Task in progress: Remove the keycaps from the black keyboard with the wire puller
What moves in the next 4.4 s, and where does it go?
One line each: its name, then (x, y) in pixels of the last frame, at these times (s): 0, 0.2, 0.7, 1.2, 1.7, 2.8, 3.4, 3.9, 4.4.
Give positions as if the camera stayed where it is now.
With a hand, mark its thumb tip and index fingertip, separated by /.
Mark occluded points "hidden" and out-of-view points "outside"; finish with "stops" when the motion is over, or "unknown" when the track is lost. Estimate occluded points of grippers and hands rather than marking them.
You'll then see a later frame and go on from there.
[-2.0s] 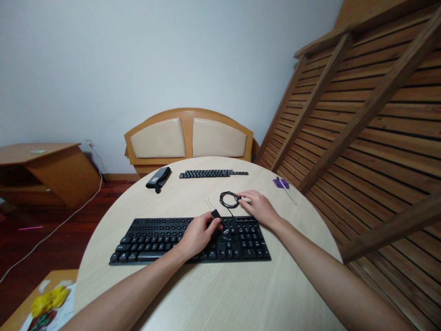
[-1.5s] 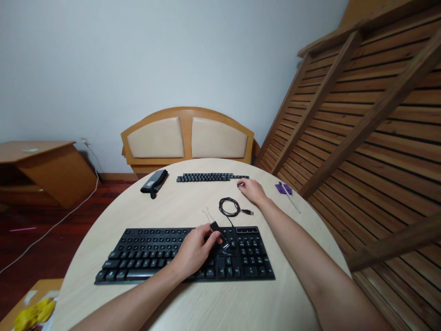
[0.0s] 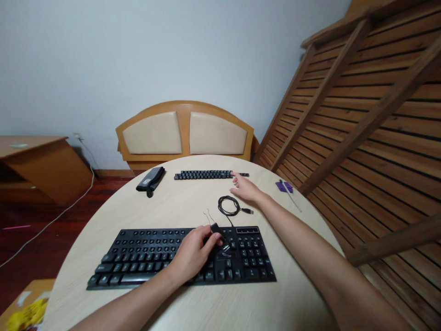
black wire keycap puller: (215, 228) (216, 229) (216, 230) (213, 230) (214, 231) (214, 230) (215, 230) (221, 239) (224, 240)
left hand: (220, 233)/(221, 244) (221, 233)/(221, 245) (221, 235)/(220, 245) (217, 236)/(215, 240) (218, 236)/(217, 242) (219, 236)/(219, 242) (220, 236)/(217, 244) (224, 244)/(222, 250) (225, 247)/(223, 251)
right hand: (231, 190)/(230, 174) (229, 209)/(225, 195) (237, 260)/(233, 241) (225, 260)/(225, 245) (226, 256)/(226, 246) (226, 255)/(226, 247) (227, 255)/(225, 247) (226, 255)/(225, 246) (227, 254)/(221, 246)

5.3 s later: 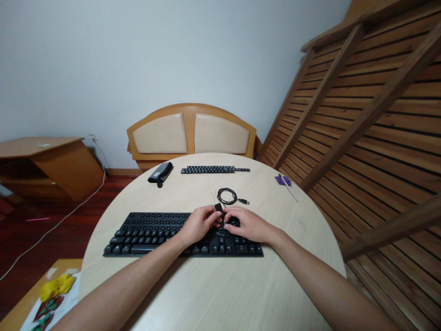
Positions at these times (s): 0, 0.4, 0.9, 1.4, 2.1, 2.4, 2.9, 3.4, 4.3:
black keycap: hidden hidden (224, 219) (225, 218) (225, 219) (225, 221) (224, 223) (238, 205) (241, 178)
right hand: (226, 228)/(226, 225) (227, 229)/(226, 226) (228, 222)/(223, 215) (228, 219)/(225, 213) (226, 223)/(224, 215) (226, 226)/(224, 215) (224, 228)/(222, 223) (237, 207)/(236, 206) (242, 180)/(241, 178)

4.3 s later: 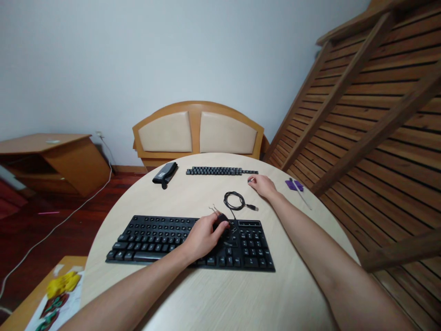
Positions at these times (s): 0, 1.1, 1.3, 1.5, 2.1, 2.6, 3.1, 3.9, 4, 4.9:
black wire keycap puller: (222, 219) (222, 219) (222, 219) (222, 219) (221, 216) (216, 214) (218, 216) (228, 227) (229, 227) (227, 219)
black wired keyboard: (194, 242) (194, 242) (194, 242) (194, 242) (194, 242) (184, 243) (179, 242) stops
black keycap: (249, 181) (244, 172) (244, 172) (244, 173) hidden hidden hidden hidden hidden hidden
left hand: (228, 222)/(229, 227) (227, 222)/(230, 226) (227, 222)/(229, 226) (227, 222)/(229, 226) (227, 220)/(227, 225) (223, 217)/(222, 223) (224, 221)/(223, 227) (232, 233)/(228, 238) (231, 233)/(228, 237) (230, 225)/(231, 231)
right hand: (250, 183)/(248, 181) (246, 174)/(243, 171) (246, 175)/(244, 171) (248, 180)/(245, 171) (247, 219)/(246, 218) (239, 227)/(237, 225) (234, 227)/(230, 225) (233, 238)/(231, 235) stops

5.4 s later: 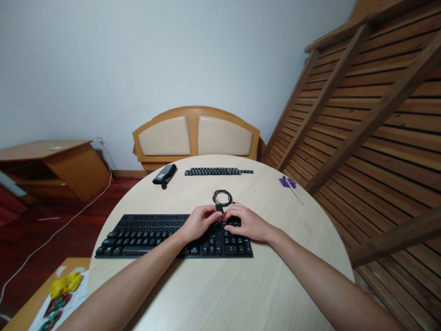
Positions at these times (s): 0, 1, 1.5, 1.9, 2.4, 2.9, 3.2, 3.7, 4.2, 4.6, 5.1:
black keycap: (223, 221) (221, 218) (243, 201) (249, 198) (250, 196) (248, 179) (246, 174) (244, 172) (243, 173) (243, 173) hidden
right hand: (226, 228)/(225, 223) (224, 222)/(221, 221) (244, 202)/(240, 199) (252, 201)/(246, 194) (253, 198)/(250, 195) (251, 180)/(249, 178) (249, 175)/(247, 174) (246, 173)/(244, 172) (246, 175)/(245, 170) (240, 197)/(238, 189) (236, 218)/(232, 219)

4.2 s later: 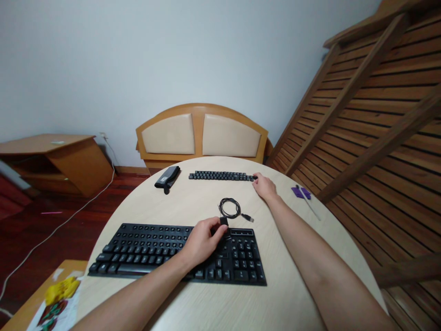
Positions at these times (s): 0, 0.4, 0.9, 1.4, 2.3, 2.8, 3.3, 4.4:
black wire keycap puller: (224, 222) (226, 222) (228, 226) (229, 229) (237, 239) (235, 235) (235, 234) (228, 227)
left hand: (227, 226)/(225, 236) (228, 228)/(225, 236) (231, 231)/(226, 240) (234, 235)/(229, 245) (238, 243)/(234, 253) (238, 241)/(236, 247) (238, 240)/(238, 245) (235, 230)/(231, 233)
right hand: (255, 182)/(254, 176) (250, 209)/(247, 199) (246, 236)/(241, 237) (241, 237)/(236, 239) (242, 247)/(237, 249) (239, 252)/(237, 250) (238, 250)/(237, 249) (238, 250)/(235, 243)

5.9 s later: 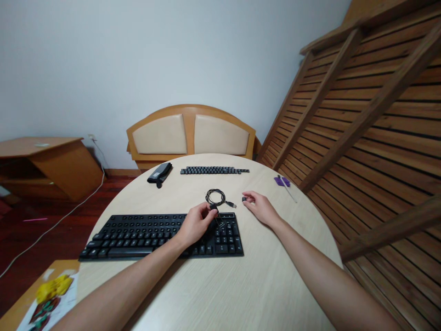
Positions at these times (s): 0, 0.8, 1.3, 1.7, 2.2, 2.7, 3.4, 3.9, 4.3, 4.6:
black wire keycap puller: (213, 208) (213, 208) (214, 208) (214, 209) (214, 208) (215, 209) (216, 208) (218, 210) (218, 211) (225, 218)
black keycap: (244, 199) (248, 189) (246, 175) (244, 172) (243, 171) (242, 172) hidden hidden hidden hidden
left hand: (218, 210)/(216, 216) (218, 210)/(216, 217) (217, 210)/(216, 218) (217, 210)/(216, 218) (217, 210)/(216, 217) (218, 211)/(217, 218) (220, 211)/(218, 220) (222, 214)/(221, 222) (222, 215)/(222, 222) (226, 221)/(225, 227)
right hand: (243, 202)/(241, 195) (250, 190)/(247, 187) (248, 177)/(246, 175) (245, 174)/(243, 172) (244, 173)/(243, 170) (234, 194)/(235, 192) (231, 219)/(228, 216) (232, 220)/(227, 217) (230, 221)/(225, 217) (231, 230)/(227, 226)

